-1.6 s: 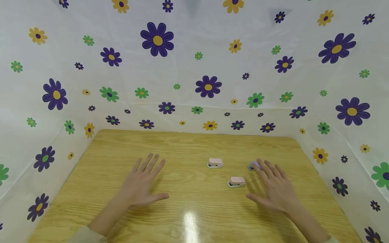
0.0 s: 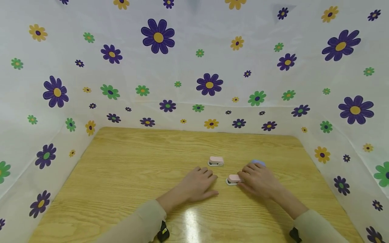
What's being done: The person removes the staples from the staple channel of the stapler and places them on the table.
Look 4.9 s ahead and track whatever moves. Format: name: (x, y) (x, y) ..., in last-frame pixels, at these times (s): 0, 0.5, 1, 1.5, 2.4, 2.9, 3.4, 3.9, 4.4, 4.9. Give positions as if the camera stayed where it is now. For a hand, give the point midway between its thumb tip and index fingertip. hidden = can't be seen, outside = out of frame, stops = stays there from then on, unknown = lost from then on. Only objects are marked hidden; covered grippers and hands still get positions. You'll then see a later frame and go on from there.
pink mini stapler: (234, 180) (225, 180) (215, 181) (203, 181) (178, 178) (166, 175) (163, 175) stops
left hand: (218, 183) (218, 182) (212, 181) (201, 181) (176, 181) (165, 179) (163, 179) stops
right hand: (238, 178) (229, 179) (220, 180) (208, 179) (184, 176) (172, 173) (168, 172) stops

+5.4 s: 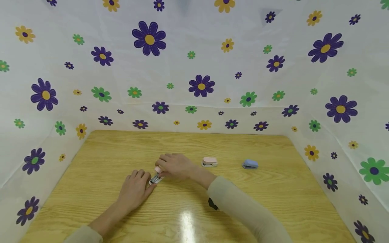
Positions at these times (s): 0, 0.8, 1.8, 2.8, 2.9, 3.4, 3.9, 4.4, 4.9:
right hand: (160, 169) (166, 163) (168, 162) (168, 167) (166, 169) (161, 173) (159, 174) stops

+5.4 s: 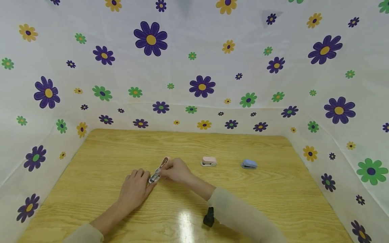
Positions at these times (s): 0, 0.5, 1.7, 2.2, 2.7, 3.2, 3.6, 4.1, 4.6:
pink mini stapler: (209, 161) (209, 161) (209, 161) (209, 161) (208, 161) (208, 161) (208, 161) (207, 163) (204, 169)
silver strip of staples: (159, 175) (160, 192) (153, 204) (153, 204) (153, 204) (153, 204) (153, 204) (153, 204) hidden
left hand: (155, 180) (155, 180) (155, 180) (155, 180) (155, 180) (155, 180) (155, 180) (156, 180) (172, 183)
right hand: (162, 172) (165, 187) (161, 193) (182, 177) (200, 165) (208, 158) (210, 160) (210, 162) (207, 167)

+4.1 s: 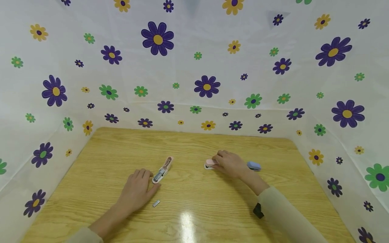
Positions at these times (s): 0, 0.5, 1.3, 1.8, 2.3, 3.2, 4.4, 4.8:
pink mini stapler: (211, 164) (207, 169) (201, 177) (198, 179) (198, 179) (198, 179) (202, 175) (200, 174)
left hand: (159, 179) (176, 182) (194, 183) stops
right hand: (214, 163) (210, 168) (204, 174) (200, 177) (200, 178) (200, 176) (207, 166) (206, 164)

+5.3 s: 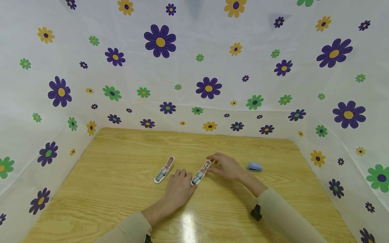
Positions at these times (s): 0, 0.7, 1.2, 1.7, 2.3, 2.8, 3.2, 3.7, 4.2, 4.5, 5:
silver strip of staples: hidden hidden hidden hidden hidden hidden (201, 176) (204, 187) (197, 202) stops
right hand: (207, 163) (209, 171) (202, 176) (199, 177) (198, 177) (198, 178) (202, 175) (206, 184) (200, 196) (200, 196) (212, 184)

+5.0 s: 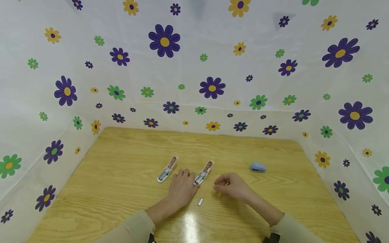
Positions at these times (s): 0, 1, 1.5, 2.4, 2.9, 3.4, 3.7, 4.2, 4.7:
blue mini stapler: (258, 167) (258, 167) (258, 167) (257, 167) (253, 171) (247, 174) (244, 176) (240, 180) (235, 184)
left hand: (197, 181) (197, 182) (197, 182) (197, 182) (198, 183) (210, 184) (218, 189) (223, 189) (226, 187)
right hand: (214, 184) (250, 163) (253, 164) (257, 166) (252, 170) (247, 173) (244, 175) (240, 177) (236, 181)

